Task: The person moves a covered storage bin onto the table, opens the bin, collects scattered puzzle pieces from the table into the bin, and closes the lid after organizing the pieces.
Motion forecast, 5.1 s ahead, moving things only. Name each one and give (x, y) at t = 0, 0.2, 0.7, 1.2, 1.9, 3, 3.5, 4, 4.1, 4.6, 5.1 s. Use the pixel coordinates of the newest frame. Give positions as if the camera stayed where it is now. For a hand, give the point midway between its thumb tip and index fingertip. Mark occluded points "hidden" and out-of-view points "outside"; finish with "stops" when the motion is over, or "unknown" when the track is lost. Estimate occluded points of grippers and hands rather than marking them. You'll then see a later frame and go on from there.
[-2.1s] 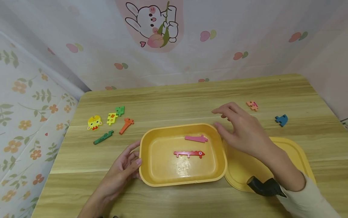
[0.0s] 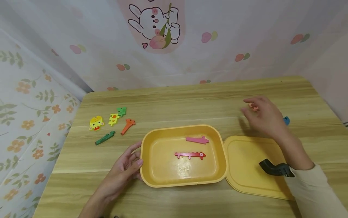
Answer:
peach pig puzzle piece: (254, 107) (254, 107) (254, 107) (253, 109) (253, 110) (253, 109) (246, 108) (242, 108) (240, 109) (237, 113) (234, 116)
right hand: (244, 106) (249, 105) (249, 107) (248, 110) (253, 109) (250, 108) (247, 108) (243, 108) (242, 108) (238, 108) (235, 110)

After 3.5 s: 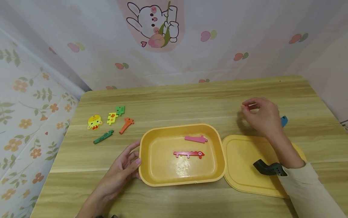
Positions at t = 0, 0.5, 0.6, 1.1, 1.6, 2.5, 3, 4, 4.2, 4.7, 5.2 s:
peach pig puzzle piece: (245, 107) (241, 107) (239, 108) (236, 112) (232, 114) (225, 119) (223, 122) (216, 130) (214, 131) (213, 132) (210, 133)
right hand: (245, 107) (242, 107) (240, 107) (237, 107) (234, 109) (226, 115) (223, 117) (215, 125) (213, 127) (212, 129) (209, 131)

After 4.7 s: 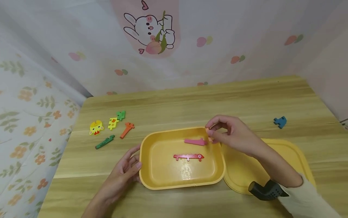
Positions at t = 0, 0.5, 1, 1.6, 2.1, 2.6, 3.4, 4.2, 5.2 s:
peach pig puzzle piece: (209, 135) (207, 136) (205, 139) (201, 140) (199, 142) (196, 146) (193, 150) (189, 148) (190, 148)
right hand: (209, 133) (206, 134) (204, 137) (201, 140) (199, 143) (195, 148) (192, 155) (192, 150) (238, 117)

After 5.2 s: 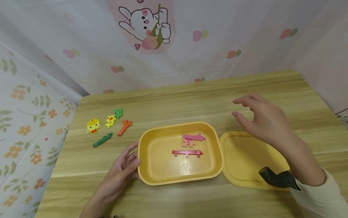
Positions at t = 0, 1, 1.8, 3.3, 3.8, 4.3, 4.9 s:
blue puzzle piece: hidden hidden (275, 115) (271, 112) (263, 110) (254, 110) (245, 113)
right hand: (236, 110) (261, 113) (273, 113) (271, 111) (262, 110) (254, 110) (247, 112)

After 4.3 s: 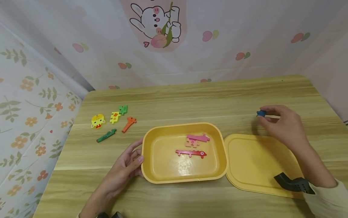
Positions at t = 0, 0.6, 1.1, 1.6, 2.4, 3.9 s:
blue puzzle piece: (261, 114) (252, 117) (242, 120) (232, 126) (222, 132) (209, 145)
right hand: (261, 114) (254, 115) (244, 119) (235, 124) (224, 132) (208, 151)

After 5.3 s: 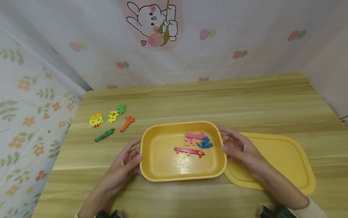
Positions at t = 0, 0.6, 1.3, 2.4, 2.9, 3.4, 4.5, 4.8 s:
yellow plastic storage bin: (183, 151) (183, 151) (182, 151) (182, 150) (181, 147) (181, 144) stops
long dark green puzzle piece: (105, 135) (105, 135) hidden (107, 133) (107, 134) (107, 134) (113, 131) (119, 131)
left hand: (145, 147) (144, 147) (123, 135) (113, 133) (112, 133) (113, 133) (117, 127) (121, 124)
right hand: (221, 138) (222, 139) (221, 139) (218, 135) (216, 131) stops

